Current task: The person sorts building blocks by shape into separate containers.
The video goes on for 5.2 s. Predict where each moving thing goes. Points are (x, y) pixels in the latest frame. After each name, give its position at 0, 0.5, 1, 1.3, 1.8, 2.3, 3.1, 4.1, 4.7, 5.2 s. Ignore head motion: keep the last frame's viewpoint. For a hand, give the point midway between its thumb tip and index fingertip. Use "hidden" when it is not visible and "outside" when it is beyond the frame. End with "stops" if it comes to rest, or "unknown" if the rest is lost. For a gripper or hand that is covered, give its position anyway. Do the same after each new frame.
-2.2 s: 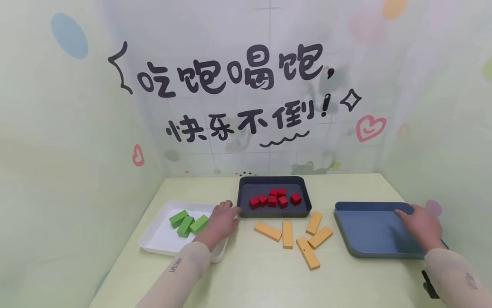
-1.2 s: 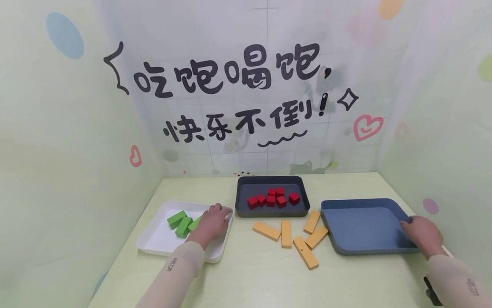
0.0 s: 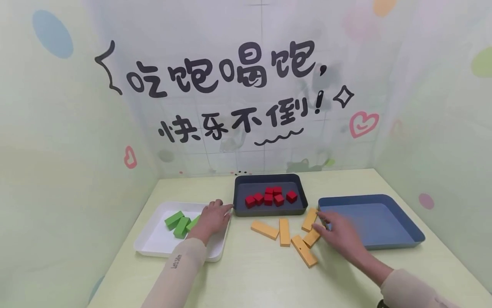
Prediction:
long yellow block with a dark spot: (304, 251) (304, 251) (303, 250) (304, 251) (306, 251) (309, 232) (336, 208) (331, 215) stops
right hand: (308, 220) (297, 252) (299, 257) (302, 257) (305, 255) (308, 237) (332, 212) (324, 206) (297, 205) (284, 217)

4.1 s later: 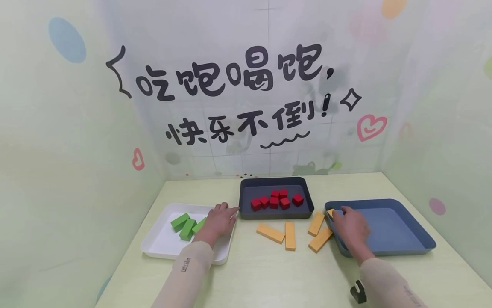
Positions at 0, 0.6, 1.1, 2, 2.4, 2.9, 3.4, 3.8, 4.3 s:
long yellow block: (290, 236) (290, 236) (290, 236) (290, 236) (290, 235) (290, 234) (291, 233) (294, 231) (297, 223)
right hand: (330, 210) (303, 209) (290, 221) (284, 233) (283, 237) (284, 244) (289, 241) (291, 233) (295, 226)

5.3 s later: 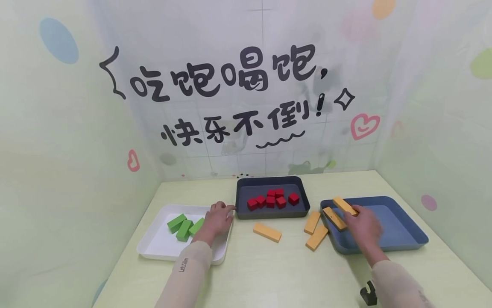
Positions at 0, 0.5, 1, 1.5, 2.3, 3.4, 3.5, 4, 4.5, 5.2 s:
long yellow block: (345, 207) (349, 212) (343, 215) stops
right hand: (342, 209) (347, 214) (344, 215) (337, 211) (293, 212) (274, 225) (273, 226) (268, 231) (269, 238) (268, 236)

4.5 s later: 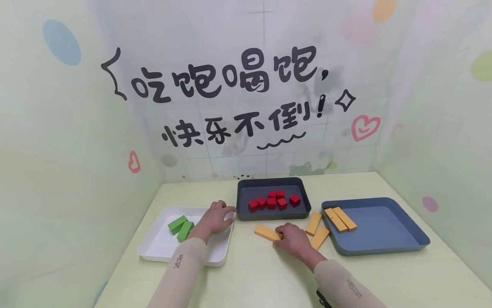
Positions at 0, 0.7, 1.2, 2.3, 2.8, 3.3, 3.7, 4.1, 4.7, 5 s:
long yellow block: (268, 234) (268, 235) (274, 234) (317, 214) (331, 207) (346, 205) (356, 209) (357, 212) (351, 215) (352, 216)
right hand: (270, 240) (269, 238) (274, 236) (317, 218) (331, 211) (344, 210) (354, 213) (356, 215) (348, 212) (343, 212)

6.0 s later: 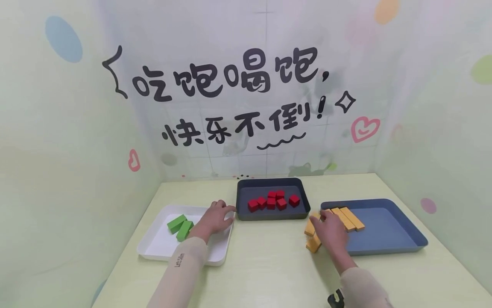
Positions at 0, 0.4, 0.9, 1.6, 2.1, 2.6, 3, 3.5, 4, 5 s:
long yellow block: (311, 225) (311, 225) (313, 223) (312, 223) (293, 234) (286, 236) (290, 228) (313, 215) (344, 206) (365, 213)
right hand: (310, 215) (303, 224) (303, 228) (303, 232) (293, 239) (286, 240) (289, 231) (311, 217) (340, 209) (364, 215)

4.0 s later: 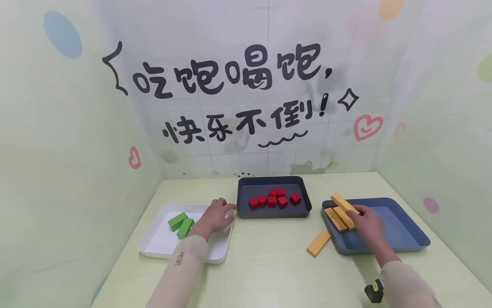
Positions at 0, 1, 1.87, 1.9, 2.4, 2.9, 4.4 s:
long yellow block: (345, 205) (367, 212) (363, 215) (363, 215) (367, 215) stops
left hand: (228, 211) (229, 212) (229, 212) (229, 212) (229, 211) (259, 212) (303, 241)
right hand: (342, 209) (365, 214) (350, 207) (350, 208) (359, 209) (412, 221) (412, 234)

